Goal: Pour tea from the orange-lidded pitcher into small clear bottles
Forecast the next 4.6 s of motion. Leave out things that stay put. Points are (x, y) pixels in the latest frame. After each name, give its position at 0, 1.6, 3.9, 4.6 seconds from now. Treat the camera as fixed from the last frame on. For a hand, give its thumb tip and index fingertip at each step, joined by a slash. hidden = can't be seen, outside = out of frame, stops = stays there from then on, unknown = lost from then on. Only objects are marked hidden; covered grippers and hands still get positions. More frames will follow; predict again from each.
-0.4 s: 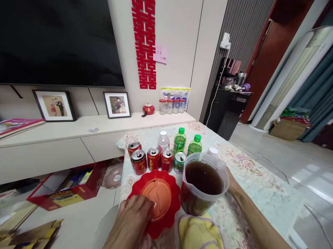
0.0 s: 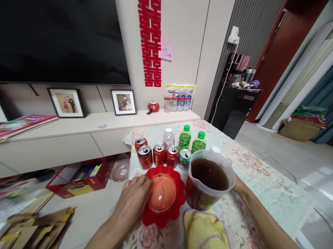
orange pitcher lid: (162, 193) (168, 198) (252, 168) (213, 166)
left hand: (148, 186)/(152, 189) (153, 181)/(155, 184) (219, 207)/(183, 162) (215, 195)/(189, 165)

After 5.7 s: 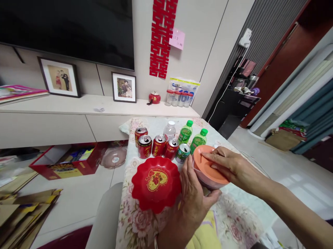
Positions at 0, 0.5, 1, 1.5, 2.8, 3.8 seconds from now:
left hand: (212, 187)/(191, 158) (193, 219)/(189, 187) (194, 233)/(200, 219) (176, 243)/(181, 238) outside (155, 205)/(162, 200)
right hand: (214, 162)/(199, 155) (226, 199)/(223, 186) (211, 217)/(205, 209) (220, 237)/(212, 226) (222, 244)/outside (241, 172)/(237, 175)

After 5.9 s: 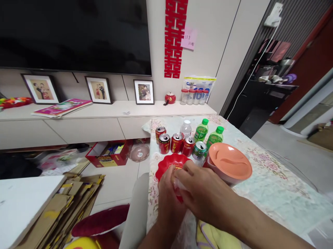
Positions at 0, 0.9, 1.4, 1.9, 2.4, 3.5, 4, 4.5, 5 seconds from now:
orange pitcher lid: (230, 160) (230, 160) (230, 160) (231, 161) (227, 162) (217, 161) stops
small clear bottle: (178, 187) (181, 174) (181, 171) (182, 172) (185, 171) stops
white bottle cap: hidden (228, 216) (233, 202) stops
left hand: (184, 188)/(173, 168) (188, 178)/(178, 161) (188, 177)/(178, 161) (186, 179)/(172, 161) (188, 176)/(176, 160) (187, 178)/(178, 161) stops
right hand: (190, 188)/(183, 187) (224, 219)/(223, 206) (234, 201)/(232, 191) (252, 159)/(240, 161) (247, 157)/(240, 163) (245, 154)/(248, 164) unknown

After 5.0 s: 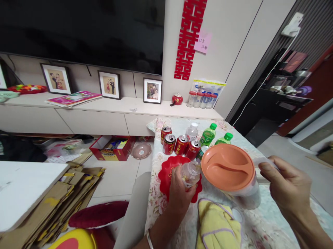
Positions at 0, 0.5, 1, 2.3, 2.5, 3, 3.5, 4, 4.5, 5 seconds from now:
right hand: (256, 161)/(266, 175) (255, 160)/(264, 175) (253, 159)/(263, 173) (253, 159)/(263, 173) (252, 158)/(262, 172) stops

